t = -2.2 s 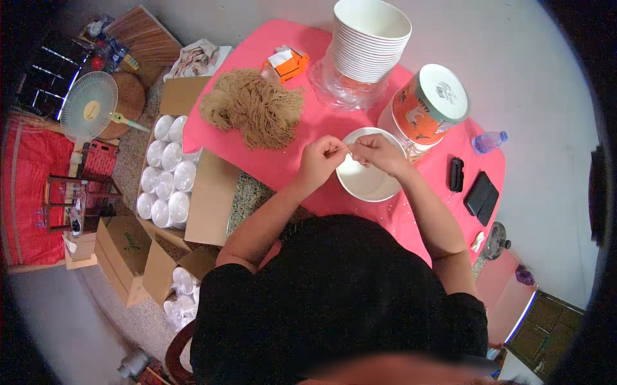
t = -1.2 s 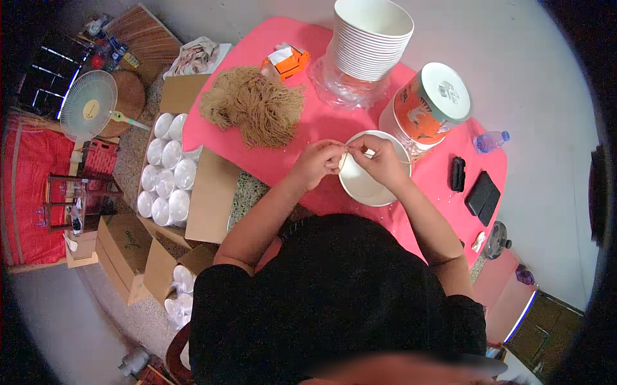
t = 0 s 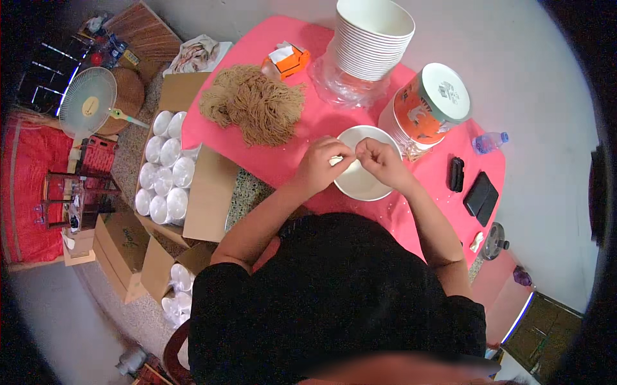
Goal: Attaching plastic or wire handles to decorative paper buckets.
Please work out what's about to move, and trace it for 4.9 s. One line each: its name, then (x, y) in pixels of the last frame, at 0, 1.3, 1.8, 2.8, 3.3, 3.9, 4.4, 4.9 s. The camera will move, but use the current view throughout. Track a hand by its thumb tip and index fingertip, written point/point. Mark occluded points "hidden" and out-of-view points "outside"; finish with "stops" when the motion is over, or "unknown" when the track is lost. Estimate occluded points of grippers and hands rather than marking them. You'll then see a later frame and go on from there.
orange printed paper bucket: (365, 166) (388, 149) (444, 140) (431, 105) (431, 100) stops
orange printed paper bucket: (375, 19) (375, 19) (375, 19) (375, 19) (376, 17) outside (366, 155) (366, 161)
piece of brown twine: (356, 157) (398, 164) hidden hidden hidden hidden hidden hidden
left hand: (350, 161)/(348, 155) (344, 163)/(347, 149) (399, 92)/(395, 76) (368, 83)/(351, 67) (371, 46)/(342, 23) (328, 55)/(323, 42) (303, 109)/(303, 106) (310, 112)/(307, 111)
right hand: (359, 158)/(359, 158) (457, 185)/(455, 180) (487, 152)/(499, 158) (420, 62)/(423, 49) (375, 43)/(375, 42) (485, 26)/(478, 20) (396, 166)/(391, 163) (389, 161)/(386, 154)

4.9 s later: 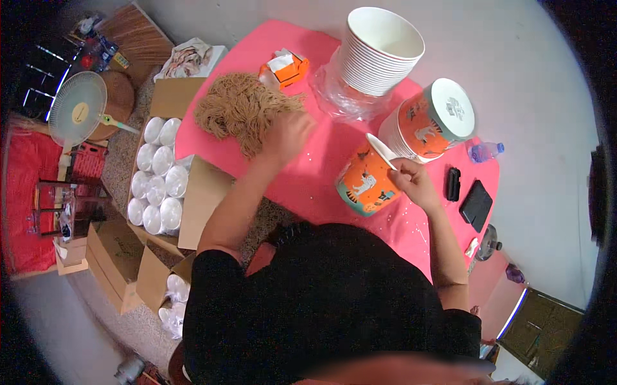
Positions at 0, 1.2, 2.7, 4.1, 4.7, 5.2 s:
orange printed paper bucket: (370, 177) (380, 188) (381, 187) (395, 199) (386, 193) (384, 195)
piece of brown twine: (298, 113) (306, 143) (333, 171) (353, 191) (356, 194) (358, 193)
left hand: (313, 126)/(310, 125) (335, 167)/(332, 163) (363, 189)/(362, 185) (343, 204)/(349, 182) (345, 189)/(349, 176) (349, 188)/(350, 175)
right hand: (392, 176)/(388, 169) (402, 185)/(394, 174) (375, 195)/(365, 177) (394, 192)/(391, 192) (365, 202)/(364, 196) (367, 195)/(367, 195)

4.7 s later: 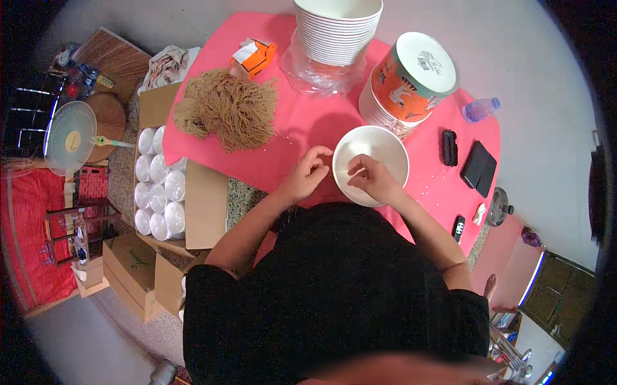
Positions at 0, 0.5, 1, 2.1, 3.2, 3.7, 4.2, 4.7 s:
piece of brown twine: (340, 171) (343, 170) (356, 166) (337, 157) (347, 155) (347, 159) stops
left hand: (327, 167)/(330, 154) (333, 166)/(332, 153) (324, 165)/(325, 158) (294, 129)/(310, 129) (340, 152)/(346, 161) (336, 155)/(339, 154) (339, 158)/(339, 157) (338, 155)/(338, 152)
right hand: (351, 178)/(350, 172) (351, 171)/(352, 171) (439, 163)/(443, 159) (375, 175)/(375, 169) (356, 157)/(355, 147) (358, 154)/(358, 150) (345, 154)/(346, 152) (343, 153)/(344, 158)

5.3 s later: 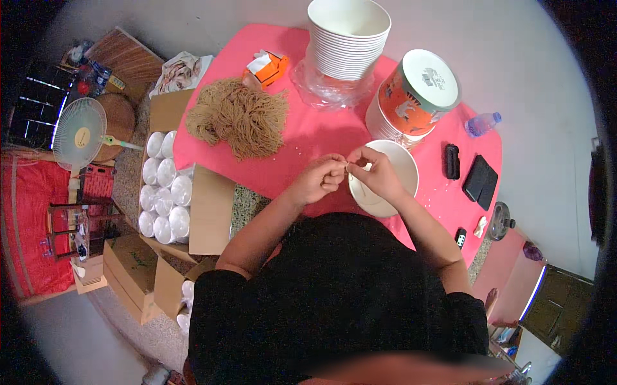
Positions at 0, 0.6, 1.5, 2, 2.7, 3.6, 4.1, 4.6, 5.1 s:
piece of brown twine: (348, 167) (348, 165) (352, 168) (352, 166) (356, 144) (339, 140) (337, 164) (340, 171) (347, 165)
left hand: (341, 164)/(341, 162) (342, 163)/(343, 162) (341, 168)/(342, 165) (344, 162)/(343, 159) (348, 149)/(353, 151) (306, 178)/(304, 191) (311, 173)/(316, 184) (319, 160)/(321, 153) (323, 181)/(324, 192)
right hand: (350, 166)/(350, 164) (356, 165)/(356, 161) (364, 167)/(365, 167) (356, 166)/(355, 169) (360, 125)/(359, 133) (368, 85)/(366, 91) (344, 161)/(341, 134) (347, 168)/(349, 166) (375, 156)/(374, 150)

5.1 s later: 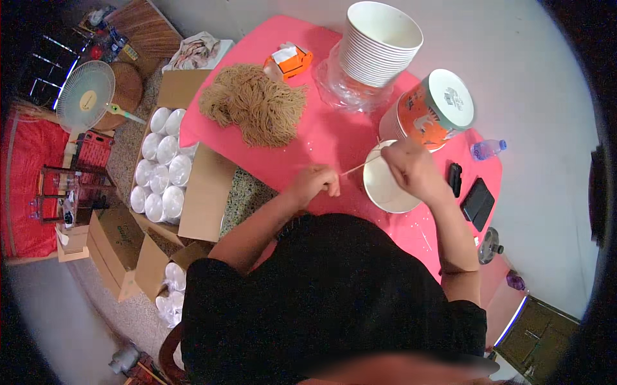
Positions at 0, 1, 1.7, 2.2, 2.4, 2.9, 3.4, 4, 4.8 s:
orange printed paper bucket: (395, 177) (395, 177) (395, 177) (395, 177) (400, 176) (368, 167) (379, 152) (385, 157) (382, 159)
piece of brown twine: (361, 166) (376, 162) (368, 171) (370, 164) (380, 160) (383, 159) (393, 150) (405, 157) (393, 156)
left hand: (333, 179)/(332, 189) (359, 176)/(365, 183) (354, 174)/(348, 173) (364, 183)/(357, 175) (373, 213)/(370, 201) (339, 152)/(329, 127) stops
right hand: (391, 161)/(391, 156) (394, 156)/(395, 154) (373, 177)/(369, 165) (378, 176)/(378, 174) (391, 170)/(393, 171) (372, 174)/(373, 171) (367, 182)/(366, 178) (352, 181)/(354, 178) (348, 185)/(347, 180)

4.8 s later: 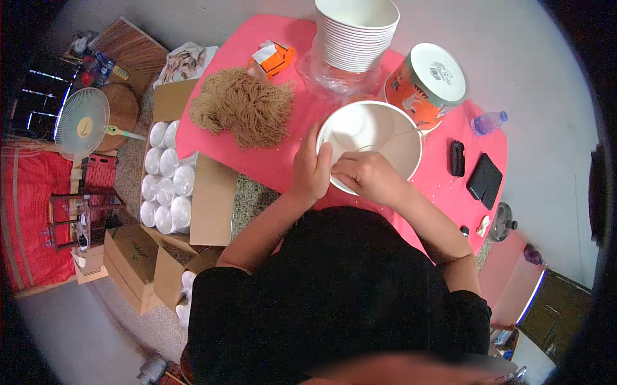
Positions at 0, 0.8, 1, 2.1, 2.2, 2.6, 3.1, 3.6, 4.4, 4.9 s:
piece of brown twine: (384, 141) (373, 138) (355, 151) (338, 129) (338, 130) (336, 135) (341, 141) (336, 139) (335, 142) (337, 145)
left hand: (325, 143)/(319, 120) (331, 153)/(332, 140) (336, 155)/(337, 147) (342, 146)/(349, 147) (336, 142)/(343, 148) (331, 134)/(331, 144) (335, 146)/(336, 143) (338, 146)/(338, 145) (331, 142)/(331, 140) (331, 144)/(331, 144)
right hand: (340, 177)/(339, 173) (344, 164)/(339, 156) (343, 164)/(339, 154) (347, 126)/(345, 122) (349, 124)/(348, 117) (344, 146)/(341, 141) (354, 142)/(356, 136) (341, 140)/(343, 136) (337, 144)/(338, 144) (343, 145)/(343, 142)

